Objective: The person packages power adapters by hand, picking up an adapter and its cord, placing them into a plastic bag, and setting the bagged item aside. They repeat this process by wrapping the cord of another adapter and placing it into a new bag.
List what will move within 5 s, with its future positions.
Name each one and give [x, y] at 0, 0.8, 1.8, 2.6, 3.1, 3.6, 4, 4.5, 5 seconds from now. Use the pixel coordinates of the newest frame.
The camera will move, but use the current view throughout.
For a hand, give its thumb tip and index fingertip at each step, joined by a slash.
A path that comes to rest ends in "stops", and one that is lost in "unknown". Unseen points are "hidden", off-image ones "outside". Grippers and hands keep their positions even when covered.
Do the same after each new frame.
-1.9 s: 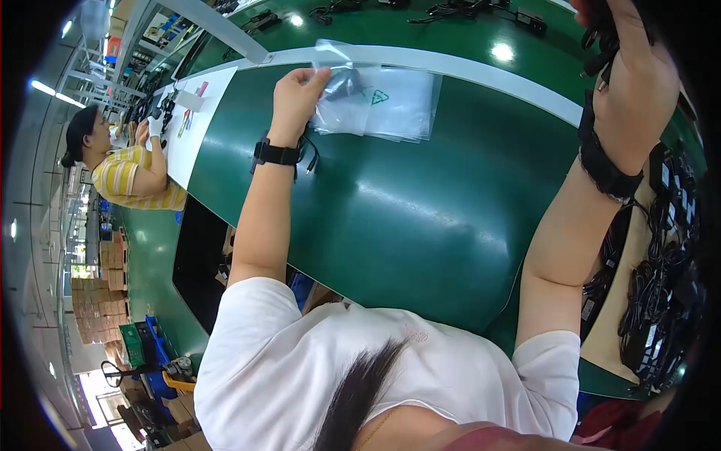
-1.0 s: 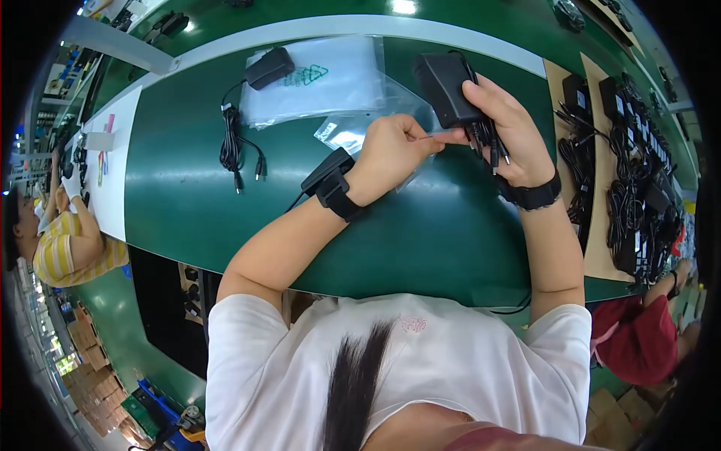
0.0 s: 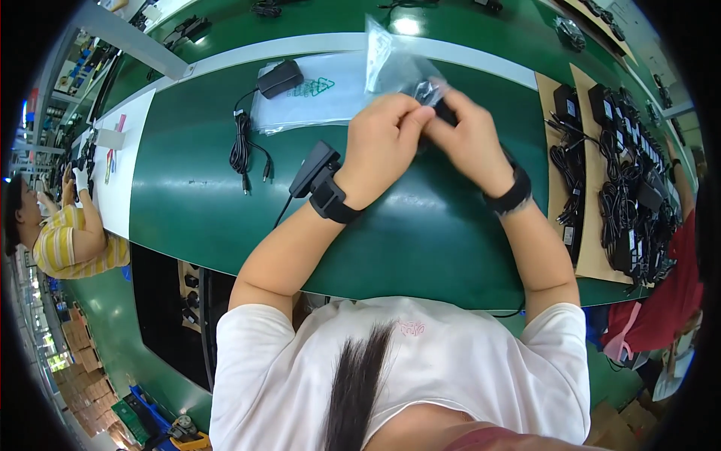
black power adapter with coiled cord: [434, 101] [397, 22] [319, 60] [298, 69] [299, 81] [305, 80] [316, 83] [367, 92] [369, 103]
clear plastic bag: [400, 70] [397, 22] [348, 67] [325, 57] [327, 65] [347, 67] [342, 55] [372, 69] [372, 94]
left hand: [432, 112]/[420, 114] [464, 110]/[449, 113] [313, 51]/[341, 46] [316, 63]/[312, 49] [318, 70]/[315, 56] [333, 81]/[333, 58] [343, 90]/[329, 70] [355, 81]/[362, 84] [347, 87]/[354, 85]
right hand: [425, 115]/[428, 97] [393, 56]/outside [361, 92]/[363, 30] [393, 99]/[388, 54] [424, 81]/[430, 77] [440, 31]/[437, 34] [363, 60]/[339, 61] [377, 91]/[375, 82] [393, 81]/[380, 87]

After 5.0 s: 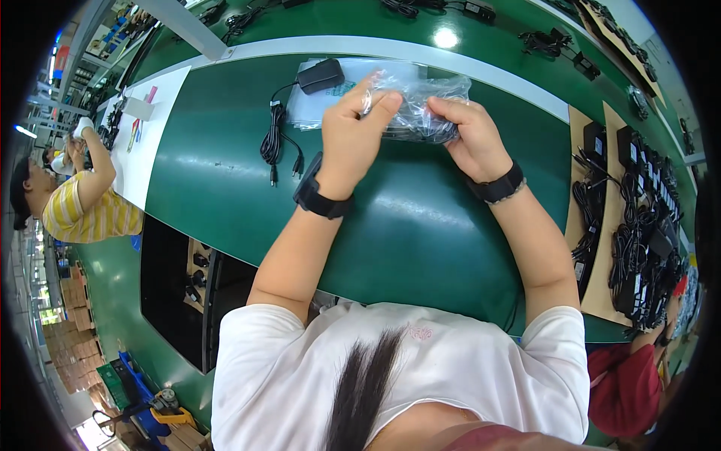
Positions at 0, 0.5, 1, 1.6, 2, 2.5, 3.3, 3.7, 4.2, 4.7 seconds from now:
black power adapter with coiled cord: [415, 118] [406, 135] [412, 132] [540, 102] [603, 96] stops
clear plastic bag: [417, 109] [406, 129] [412, 128] [540, 99] [603, 94] stops
black power adapter with coiled cord: [478, 12] [478, 12] [478, 12] [478, 12] outside outside [366, 96] [370, 103] [329, 94] [380, 115]
left hand: [392, 97]/[398, 96] [378, 96]/[381, 106] [368, 86]/[374, 94] [336, 102]/[334, 94] [354, 105]/[352, 97] [380, 89]/[405, 95] [403, 101]/[347, 76] [422, 123]/[349, 82] [365, 93]/[308, 73] [415, 120]/[368, 95]
right hand: [436, 98]/[422, 102] [434, 102]/[413, 96] [426, 125]/[408, 116] [494, 29]/[507, 32] [465, 8]/[480, 16] outside [413, 101]/[412, 68] [401, 125]/[406, 75] [421, 118]/[394, 135] [423, 112]/[401, 96]

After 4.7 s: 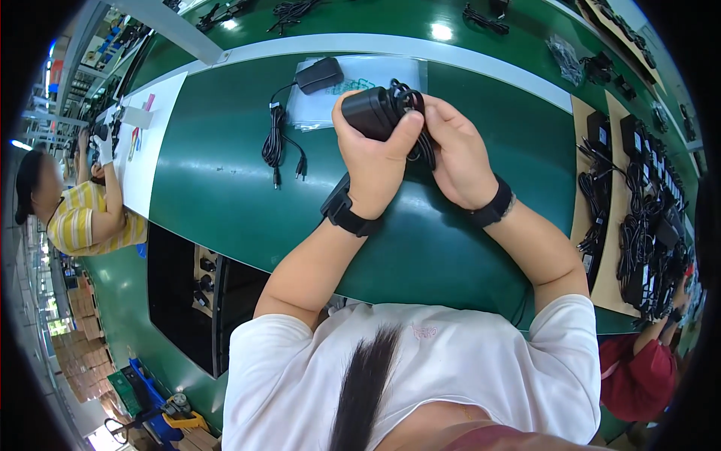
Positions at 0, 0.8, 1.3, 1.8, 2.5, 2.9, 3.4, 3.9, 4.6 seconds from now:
black power adapter with coiled cord: [383, 113] [517, 32] [501, 43] [476, 53] [413, 101] [381, 107] [393, 101] [534, 40] [554, 41]
clear plastic bag: hidden hidden hidden hidden hidden hidden hidden [393, 101] [339, 71]
left hand: [419, 117]/[369, 93] [420, 98]/[389, 82] [363, 66]/[352, 61] [410, 72]/[371, 34] [405, 95]/[401, 82] [404, 104]/[376, 84] [412, 95]/[380, 79] [430, 102]/[391, 82] [329, 56]/[320, 57]
right hand: [427, 108]/[403, 92] [526, 41]/[513, 33] [500, 43]/[490, 34] [477, 57]/[469, 38] [432, 110]/[418, 73] [412, 125]/[400, 78] [403, 125]/[406, 76] [535, 42]/[517, 29] [539, 38]/[523, 22]

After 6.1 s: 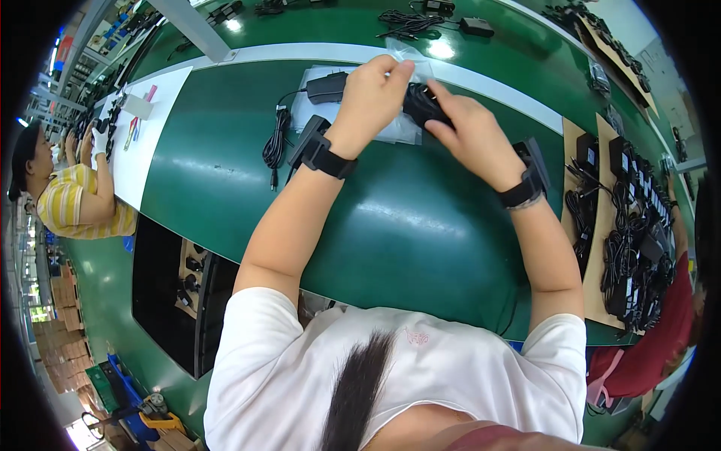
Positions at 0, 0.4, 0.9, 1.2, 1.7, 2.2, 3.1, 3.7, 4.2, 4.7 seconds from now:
black power adapter with coiled cord: [421, 104] [440, 86] [427, 53] [426, 31] [421, 56] [376, 63] [330, 95] [336, 104] [345, 101] [346, 101]
clear plastic bag: [406, 65] [417, 44] [423, 36] [432, 26] [423, 49] [397, 72] [343, 98] [342, 108] [356, 108] [355, 106]
left hand: [413, 69]/[399, 81] [446, 94]/[427, 86] [456, 93]/[444, 85] [486, 98]/[472, 88] [410, 23]/outside [391, 56]/[402, 53] [329, 76]/[335, 73] [324, 77]/[332, 75] [326, 77]/[337, 74] [328, 78]/[350, 74]
right hand: [435, 122]/[432, 84] [454, 69]/[441, 75] [430, 75]/[435, 42] [432, 52]/[467, 13] [424, 62]/[417, 34] [401, 74]/[400, 48] [395, 126]/[394, 131] [380, 153]/[374, 152] [423, 114]/[423, 113] [406, 128]/[406, 127]

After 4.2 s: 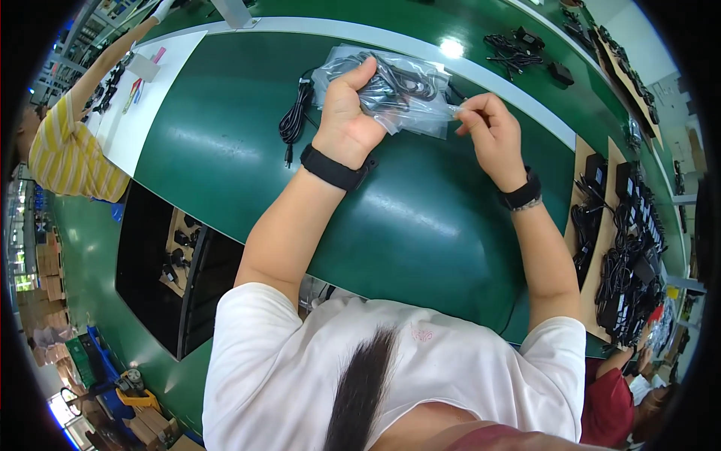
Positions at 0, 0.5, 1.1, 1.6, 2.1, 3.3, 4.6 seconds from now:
black power adapter with coiled cord: [381, 83] [380, 84] [394, 93] [397, 92] [397, 94] [401, 91] [421, 92]
clear plastic bag: [392, 92] [392, 90] [406, 97] [412, 98] [413, 98] [426, 88] [457, 98]
left hand: [365, 55]/[376, 55] [366, 57]/[388, 58] [382, 62]/[397, 65] [412, 80]/[424, 83] [404, 74]/[418, 77] [399, 74]/[417, 73] [434, 94]/[432, 72]
right hand: [459, 111]/[458, 110] [443, 121]/[443, 120] [475, 103]/[471, 104] [468, 95]/[466, 93] [478, 93]/[467, 93] [500, 89]/[496, 83] [462, 99]/[464, 77]

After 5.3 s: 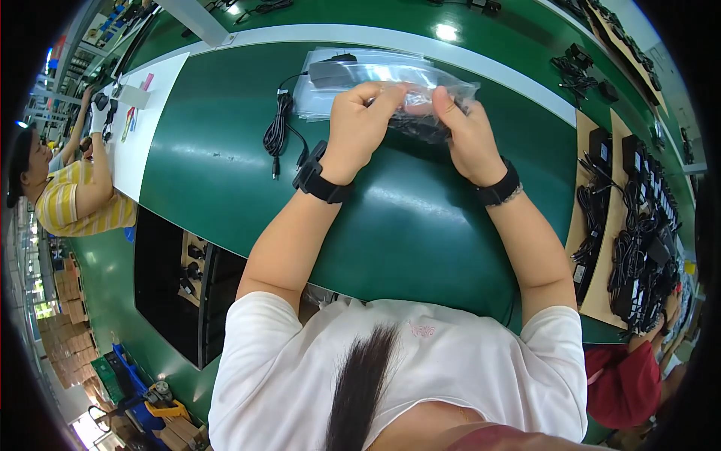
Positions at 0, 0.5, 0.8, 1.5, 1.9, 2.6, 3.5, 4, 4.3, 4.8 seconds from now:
black power adapter with coiled cord: [415, 117] [412, 116] [400, 124] [401, 118] [410, 121] [414, 118] [439, 111] [561, 58] [581, 72] [581, 72]
clear plastic bag: [419, 106] [420, 107] [409, 115] [409, 113] [414, 117] [421, 113] [441, 107] [561, 56] [581, 71] [581, 71]
black power adapter with coiled cord: hidden hidden hidden [526, 20] [526, 20] [526, 20] [526, 20] [526, 20] [545, 21] outside
left hand: [407, 96]/[403, 103] [410, 113]/[398, 104] [396, 101]/[379, 112] [388, 80]/[380, 92] [399, 87]/[380, 101] [390, 83]/[373, 98] [390, 84]/[387, 91] [386, 85]/[378, 91] [398, 93]/[393, 96] [359, 59]/[399, 73]
right hand: [436, 91]/[414, 93] [442, 88]/[427, 94] [433, 94]/[414, 105] [437, 101]/[418, 89] [440, 95]/[428, 94] [427, 117]/[421, 77] [443, 99]/[426, 87] [539, 59]/[555, 51] [505, 15]/[516, 13] [481, 24]/[487, 15]

